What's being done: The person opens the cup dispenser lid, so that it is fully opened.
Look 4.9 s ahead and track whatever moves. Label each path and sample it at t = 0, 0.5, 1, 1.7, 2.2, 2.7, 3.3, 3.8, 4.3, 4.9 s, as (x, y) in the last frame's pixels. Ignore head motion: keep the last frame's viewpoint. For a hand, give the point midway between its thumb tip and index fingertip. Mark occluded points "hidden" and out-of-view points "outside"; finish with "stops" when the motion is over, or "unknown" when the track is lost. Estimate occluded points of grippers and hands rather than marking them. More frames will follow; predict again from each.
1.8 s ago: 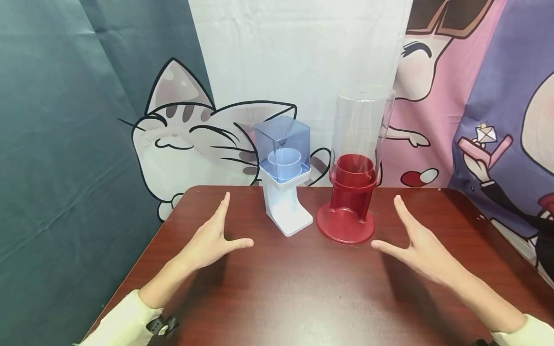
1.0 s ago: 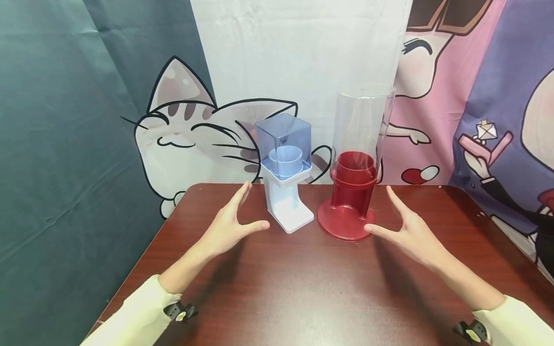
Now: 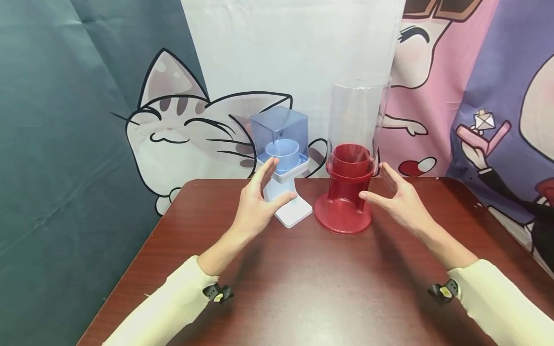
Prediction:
red cup dispenser base: (346, 188) (346, 188) (346, 188) (346, 187) (346, 188) (345, 192) (339, 202) (328, 215) (317, 226) (309, 236)
clear cylindrical dispenser lid: (356, 126) (356, 126) (356, 126) (356, 124) (356, 124) (354, 125) (356, 128) (339, 139) (324, 149) (315, 161)
left hand: (285, 177) (308, 173) (318, 167) (325, 163) (334, 165) (334, 168) (328, 175) (313, 188) (300, 201) (290, 212)
right hand: (374, 177) (370, 169) (365, 165) (360, 164) (361, 163) (361, 166) (359, 175) (348, 189) (339, 201) (332, 214)

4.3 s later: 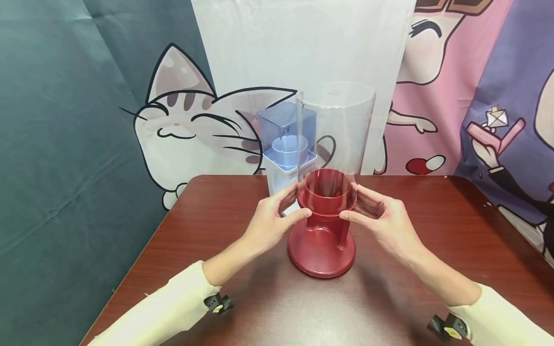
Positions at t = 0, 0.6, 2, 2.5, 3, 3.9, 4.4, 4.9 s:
red cup dispenser base: (324, 223) (315, 233) (311, 237) stops
clear cylindrical dispenser lid: (332, 146) (322, 158) (308, 163) stops
left hand: (307, 197) (296, 209) (282, 201) (281, 193) (293, 211) stops
right hand: (346, 199) (339, 211) (340, 207) (336, 202) (330, 204) (326, 210) (332, 209) (339, 209)

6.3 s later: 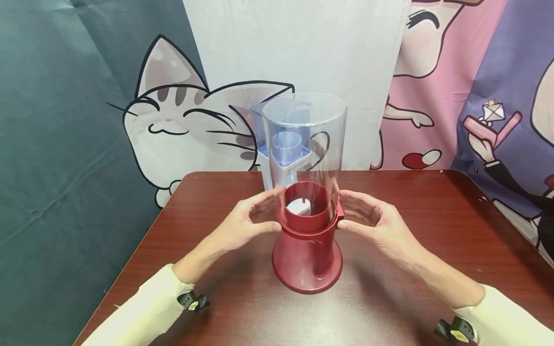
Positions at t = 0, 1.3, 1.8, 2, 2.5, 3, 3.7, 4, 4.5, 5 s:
left hand: (283, 208) (289, 157) (294, 142) (294, 134) (299, 115) (300, 108) (298, 105) (304, 109) (299, 106) (297, 103)
right hand: (339, 208) (315, 206) (313, 209) stops

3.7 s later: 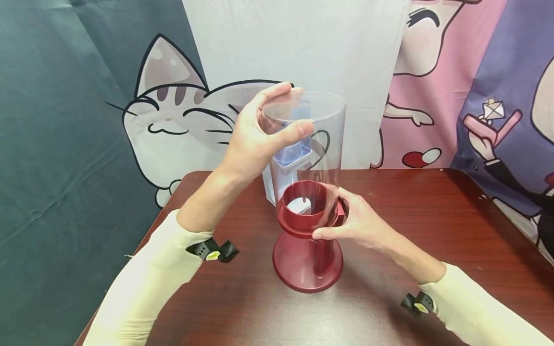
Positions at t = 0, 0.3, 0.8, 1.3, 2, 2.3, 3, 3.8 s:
clear cylindrical dispenser lid: (305, 159) (310, 158) (305, 157) (304, 156) (303, 155) (305, 155) (304, 155) (293, 143)
left hand: (299, 105) (305, 108) (300, 105) (298, 102) (297, 100) (299, 104) (295, 105) (276, 78)

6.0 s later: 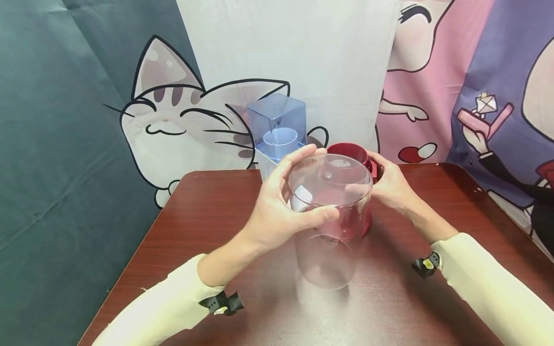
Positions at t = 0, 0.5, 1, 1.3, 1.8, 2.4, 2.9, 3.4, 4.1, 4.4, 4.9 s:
red cup dispenser base: (345, 190) (348, 179) (347, 173) (346, 170) stops
clear cylindrical dispenser lid: (328, 219) (342, 228) (351, 229) (356, 227) (358, 218) (360, 213) (360, 207) stops
left hand: (327, 177) (344, 192) (355, 196) (361, 197) (363, 190) (363, 185) (362, 179) (345, 178) (259, 158) (234, 139) (233, 133)
right hand: (354, 169) (357, 161) (353, 154) (354, 152) (355, 153) (353, 153) (356, 148) (365, 141) (353, 114) (323, 118) (292, 130)

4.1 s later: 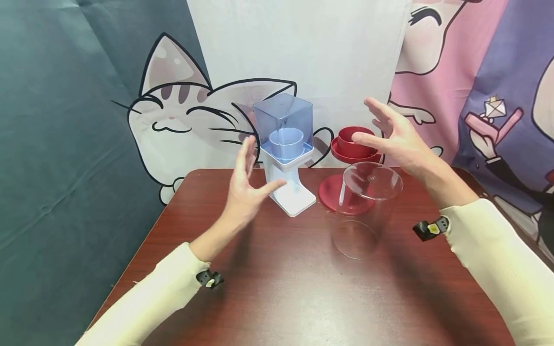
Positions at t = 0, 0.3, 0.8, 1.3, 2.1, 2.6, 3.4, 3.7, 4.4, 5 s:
white cup dispenser with blue square lid: (287, 156) (287, 156) (287, 156) (287, 156) (286, 155) (286, 156) (287, 163) (289, 165) (284, 186) (302, 213)
left hand: (266, 158) (242, 138) (240, 132) (255, 143) (268, 152) (268, 152) (267, 157) (267, 159) (258, 184) (272, 217)
right hand: (361, 116) (331, 119) (299, 131) (297, 142) (298, 150) (296, 152) (300, 157) (303, 160) (301, 185) (325, 214)

